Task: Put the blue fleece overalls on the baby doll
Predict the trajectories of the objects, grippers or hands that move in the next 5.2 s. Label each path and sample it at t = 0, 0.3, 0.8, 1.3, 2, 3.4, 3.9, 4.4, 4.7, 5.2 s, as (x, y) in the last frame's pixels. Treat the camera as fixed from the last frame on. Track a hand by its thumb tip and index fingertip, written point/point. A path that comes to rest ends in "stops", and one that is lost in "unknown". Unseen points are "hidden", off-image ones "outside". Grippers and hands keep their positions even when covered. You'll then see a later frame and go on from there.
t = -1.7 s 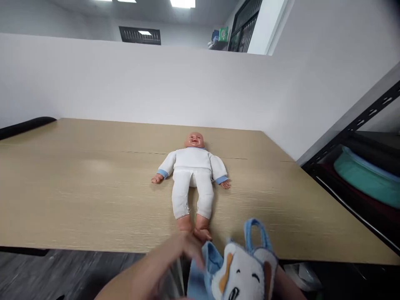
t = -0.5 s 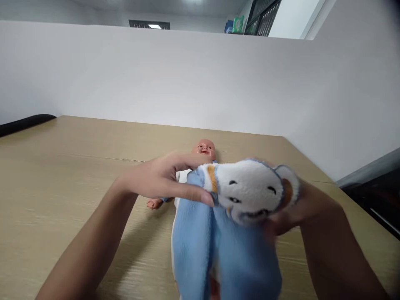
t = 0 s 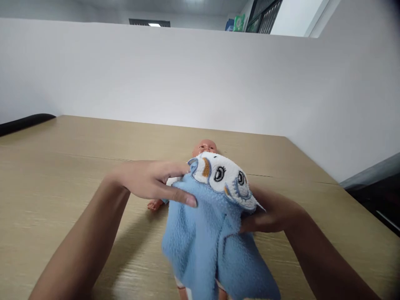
blue fleece overalls: (212, 225) (211, 227) (214, 220) (232, 232) (213, 299) (198, 269) (198, 268) (201, 245) (210, 247) (210, 257)
baby doll in white suit: (204, 150) (204, 150) (204, 150) (204, 150) (204, 150) (204, 150) (204, 150) (199, 187) (203, 183) (203, 183)
left hand: (197, 208)/(206, 195) (205, 202)/(216, 192) (205, 196)/(207, 192) (191, 228)/(202, 209) outside/(193, 276) (179, 262)/(181, 256) (176, 258)/(177, 239) (170, 229)/(174, 232) (171, 237)/(175, 214) (209, 249)/(207, 226)
right hand: (230, 247)/(209, 218) (230, 261)/(203, 218) (236, 283)/(199, 234) unknown

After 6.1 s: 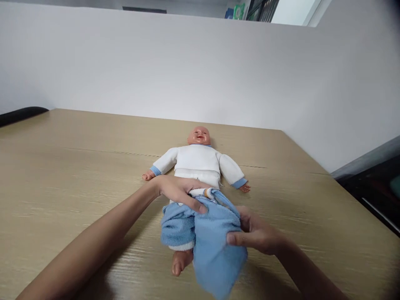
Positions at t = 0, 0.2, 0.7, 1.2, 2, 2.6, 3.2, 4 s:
blue fleece overalls: (206, 230) (209, 232) (211, 230) (208, 224) (210, 218) (224, 239) (218, 249) (218, 240)
left hand: (205, 220)/(216, 213) (200, 236)/(207, 224) (199, 239)/(205, 235) (183, 245)/(202, 231) (199, 235)/(217, 219) (223, 246)/(229, 223) (209, 261)/(222, 213) (198, 255)/(216, 221)
right hand: (231, 240)/(219, 231) (231, 214)/(214, 204) (233, 218)/(218, 215) (240, 223)/(221, 215) unknown

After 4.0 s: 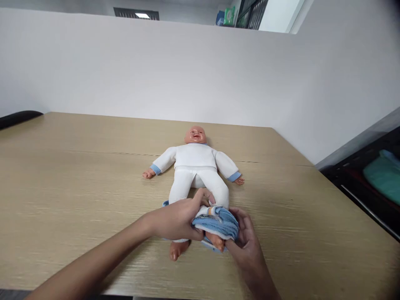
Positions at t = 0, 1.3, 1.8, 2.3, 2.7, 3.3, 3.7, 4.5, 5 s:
blue fleece overalls: (216, 224) (195, 202) (193, 200) (192, 199) (192, 200) (195, 199) (192, 200) (191, 204) (195, 198)
left hand: (199, 236)/(213, 208) (176, 189)/(175, 189) (177, 168)/(172, 173) (180, 165)/(176, 171) (177, 164)/(175, 165) (178, 160)/(176, 168) (171, 174)/(170, 178) (168, 184)/(169, 182) (170, 170)/(170, 170)
right hand: (221, 234)/(228, 213) (213, 183)/(210, 183) (211, 173)/(211, 176) (213, 166)/(209, 169) (211, 168)/(211, 172) (216, 163)/(208, 170) (215, 169)/(212, 170) (216, 191)/(209, 179) unknown

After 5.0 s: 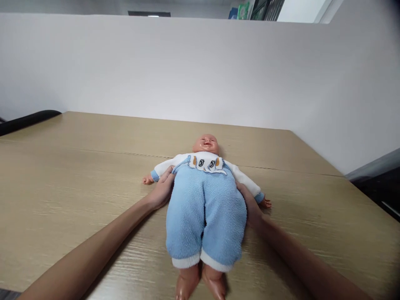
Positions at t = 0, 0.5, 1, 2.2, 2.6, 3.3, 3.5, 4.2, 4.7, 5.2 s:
left hand: (179, 174)/(180, 175) (179, 181)/(183, 176) (184, 174)/(186, 178) (183, 175)/(180, 176) (180, 178)/(179, 177) (180, 167)/(178, 171) (180, 166)/(179, 170) (176, 165)/(175, 164) (174, 166)/(175, 166) (170, 176)/(170, 173)

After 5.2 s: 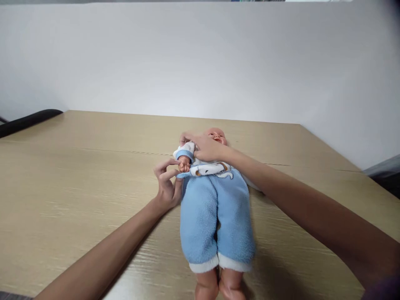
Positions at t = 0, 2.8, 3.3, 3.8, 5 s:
right hand: (196, 152)/(183, 148) (202, 152)/(210, 153) (202, 150)/(209, 154) (202, 150)/(210, 154) (226, 163)/(231, 167)

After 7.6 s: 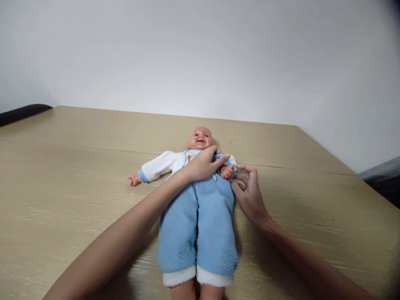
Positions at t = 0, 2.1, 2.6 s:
left hand: (235, 155)/(221, 161) (210, 152)/(214, 150) (215, 155)/(215, 153)

